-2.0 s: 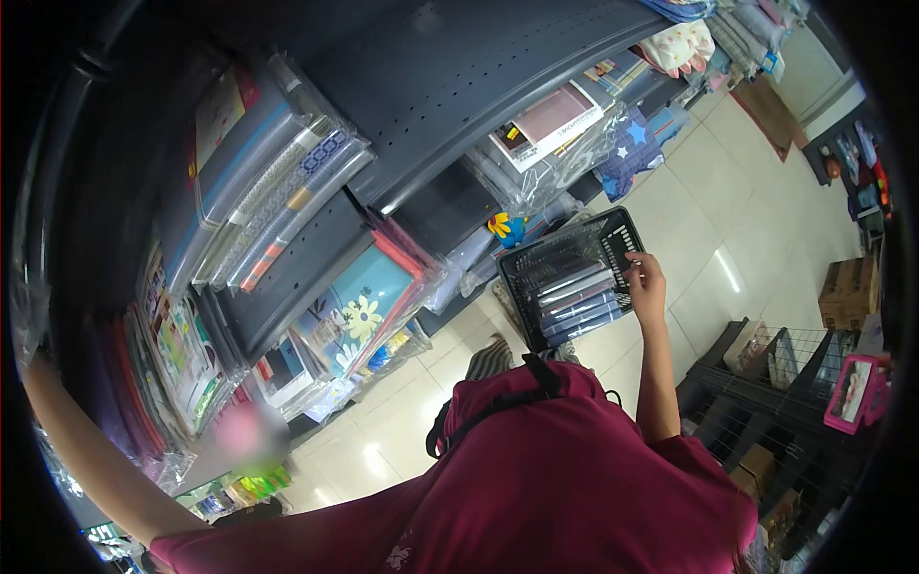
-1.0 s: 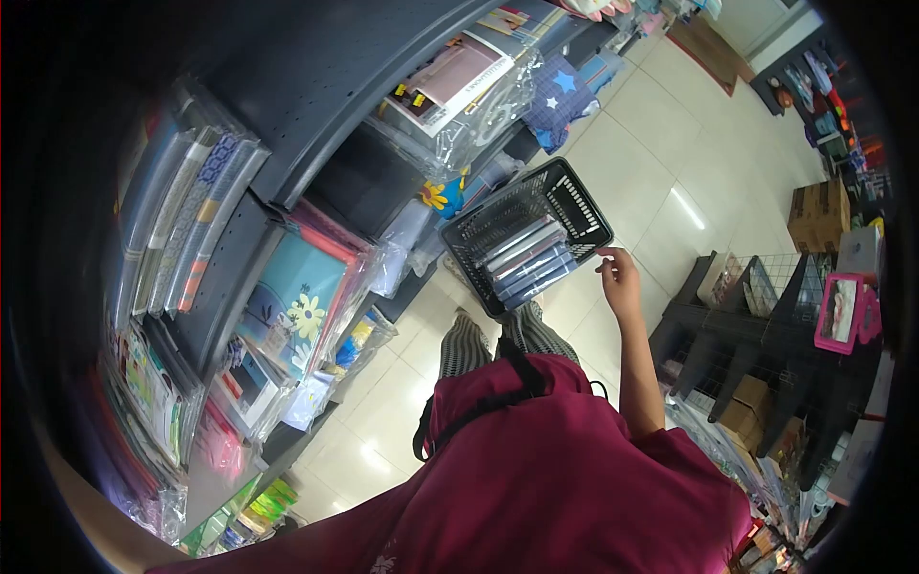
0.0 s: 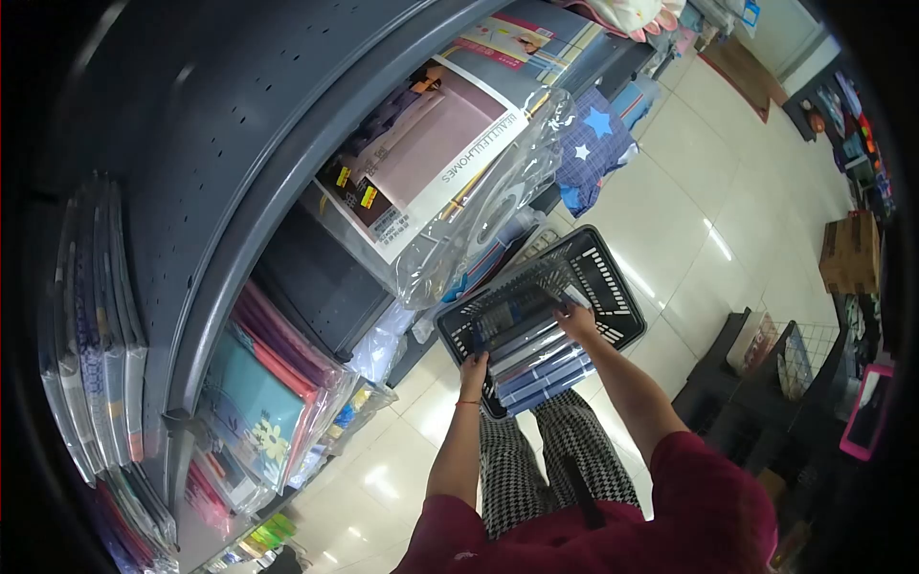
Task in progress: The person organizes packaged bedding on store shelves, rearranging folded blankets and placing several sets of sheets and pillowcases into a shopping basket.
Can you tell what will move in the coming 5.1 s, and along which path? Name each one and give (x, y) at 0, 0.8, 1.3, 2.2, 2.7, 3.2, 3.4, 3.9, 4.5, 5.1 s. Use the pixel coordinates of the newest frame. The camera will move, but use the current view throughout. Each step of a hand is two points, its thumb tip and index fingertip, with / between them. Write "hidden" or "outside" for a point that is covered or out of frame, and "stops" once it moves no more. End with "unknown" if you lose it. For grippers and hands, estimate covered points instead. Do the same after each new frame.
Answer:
grey bedding pack with blue label: (517, 321) hidden (47, 408) (52, 396) stops
grey bedding pack with pink label: (533, 356) (533, 356) (533, 356) (533, 356) (535, 327) (555, 338) (632, 358) hidden hidden hidden

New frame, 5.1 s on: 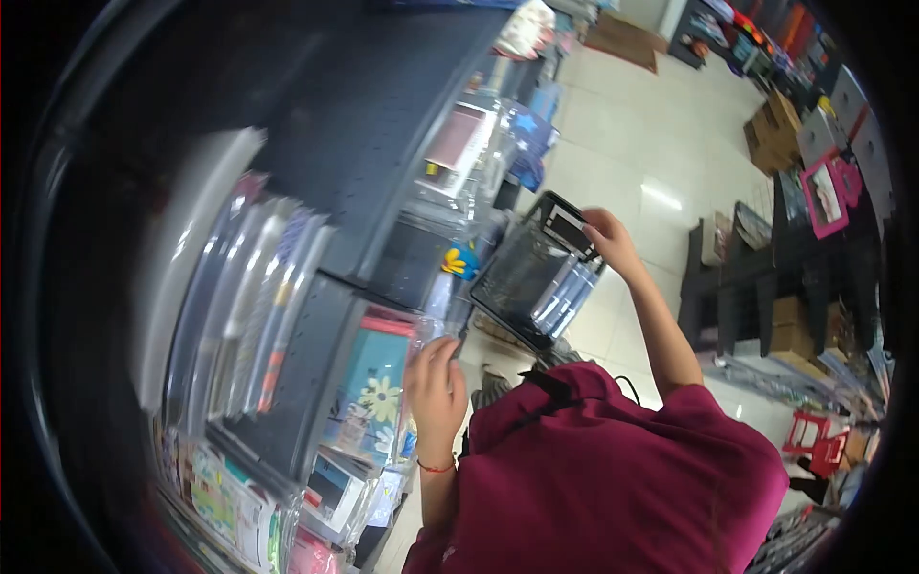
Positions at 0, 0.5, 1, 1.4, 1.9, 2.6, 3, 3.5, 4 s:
blue bedding pack with blue label: (546, 290) (548, 268) (558, 261) (637, 118) (410, 95) (344, 85) (373, 112) stops
blue-grey bedding pack with yellow stripe: (566, 298) (566, 298) (566, 298) (566, 298) (566, 298) (566, 298) (566, 298) (549, 280) (546, 272)
left hand: (458, 365)/(451, 342) (533, 329)/(521, 325) (550, 284)/(535, 297) (670, 207)/(657, 185) (463, 199)/(422, 167) (409, 134)/(358, 119) (530, 335)/(514, 321) (540, 314)/(526, 314) (543, 302)/(533, 307)
right hand: (583, 226)/(581, 214) (587, 257)/(591, 251) (584, 239)/(587, 232) (725, 146)/(716, 130) (514, 90)/(508, 61) (442, 71)/(430, 58) (656, 351)/(657, 351) (596, 243)/(596, 248) (576, 259)/(577, 250)

